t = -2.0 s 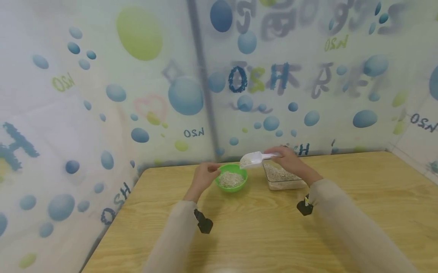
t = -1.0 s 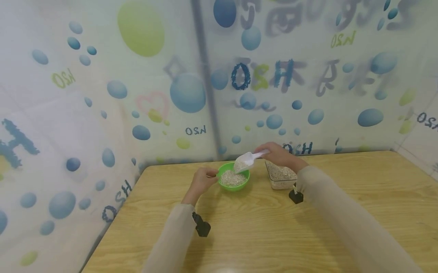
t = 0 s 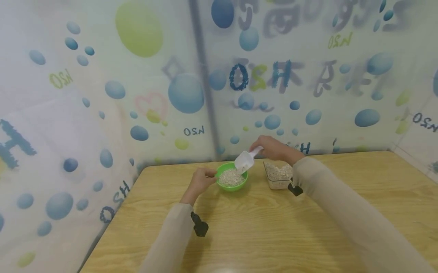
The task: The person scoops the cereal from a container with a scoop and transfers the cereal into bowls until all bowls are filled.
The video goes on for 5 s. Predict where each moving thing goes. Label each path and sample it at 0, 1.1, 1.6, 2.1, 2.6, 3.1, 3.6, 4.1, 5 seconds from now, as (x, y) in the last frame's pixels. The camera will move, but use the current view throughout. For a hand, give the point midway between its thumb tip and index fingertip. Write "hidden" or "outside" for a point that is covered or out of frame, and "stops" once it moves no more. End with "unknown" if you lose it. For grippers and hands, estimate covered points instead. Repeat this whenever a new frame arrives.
white plastic scoop: (246, 159) (253, 156) (277, 155) (292, 163) (298, 166) (294, 168) (289, 171) stops
left hand: (213, 176) (214, 174) (243, 171) (262, 175) (267, 176) stops
right hand: (252, 152) (258, 149) (282, 147) (296, 154) (299, 157) (297, 162) (293, 166) (290, 168) (295, 167)

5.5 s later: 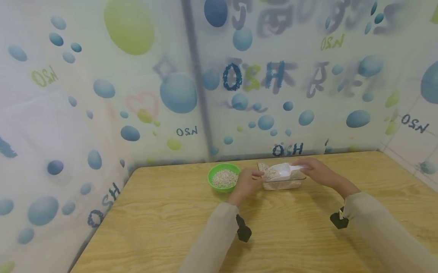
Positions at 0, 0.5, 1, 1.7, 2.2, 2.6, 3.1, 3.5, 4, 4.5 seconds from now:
white plastic scoop: (284, 170) (287, 167) (285, 161) (260, 160) (239, 167) (230, 169) (225, 170) (227, 175) (230, 174) (233, 170)
left hand: (262, 177) (260, 177) (253, 174) (226, 167) (208, 169) (205, 175) stops
right hand: (293, 168) (297, 164) (295, 160) (269, 157) (248, 162) (238, 165) (231, 166) (231, 169) (236, 166) (241, 161)

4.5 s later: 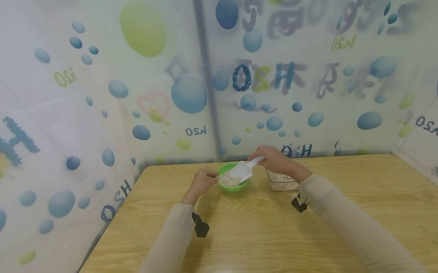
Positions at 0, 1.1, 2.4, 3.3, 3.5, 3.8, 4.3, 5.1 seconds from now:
white plastic scoop: (242, 170) (265, 155) (297, 164) (286, 166) (285, 167) (283, 168) (286, 167) (288, 160)
left hand: (215, 177) (234, 170) (269, 174) (269, 174) (269, 175) (269, 175) (269, 175) (259, 171)
right hand: (250, 161) (273, 150) (303, 156) (293, 158) unknown

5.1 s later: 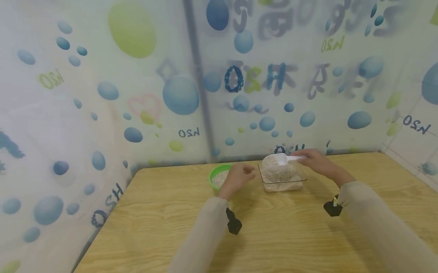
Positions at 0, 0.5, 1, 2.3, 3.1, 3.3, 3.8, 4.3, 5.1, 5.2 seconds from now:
white plastic scoop: (281, 160) (263, 159) (244, 164) (233, 167) (240, 163) (240, 163) (236, 166) (238, 162) (271, 156) (274, 158)
left hand: (252, 171) (234, 168) (213, 169) (207, 177) (208, 177) (208, 177) (208, 177) (207, 176) (234, 172) (241, 172)
right hand: (290, 157) (273, 156) (253, 159) (240, 159) (246, 157) (246, 157) (241, 159) (242, 156) (278, 149) (281, 151)

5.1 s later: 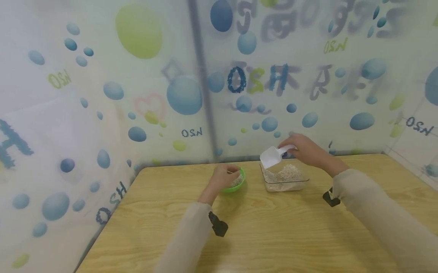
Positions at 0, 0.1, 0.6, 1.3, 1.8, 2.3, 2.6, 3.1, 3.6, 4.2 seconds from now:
white plastic scoop: (273, 155) (277, 158) (286, 168) (285, 173) (282, 174) (277, 169) (275, 168) (276, 169) (280, 166) (281, 161)
left hand: (236, 171) (243, 172) (261, 175) (264, 177) (264, 177) (264, 177) (264, 177) (264, 177) (264, 177) (256, 174)
right hand: (280, 149) (283, 151) (290, 161) (289, 170) (286, 171) (282, 162) (279, 160) (283, 164) (288, 164) (291, 159)

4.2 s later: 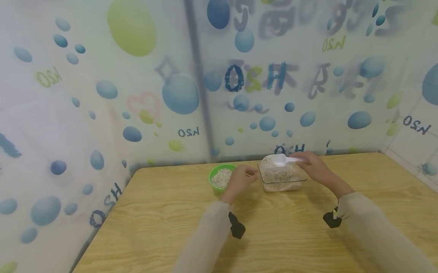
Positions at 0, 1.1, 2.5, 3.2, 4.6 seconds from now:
white plastic scoop: (279, 161) (239, 166) (237, 168) (241, 159) (294, 160)
left hand: (254, 174) (209, 171) (209, 177) (207, 174) (262, 174)
right hand: (289, 159) (246, 161) (244, 162) (248, 154) (299, 153)

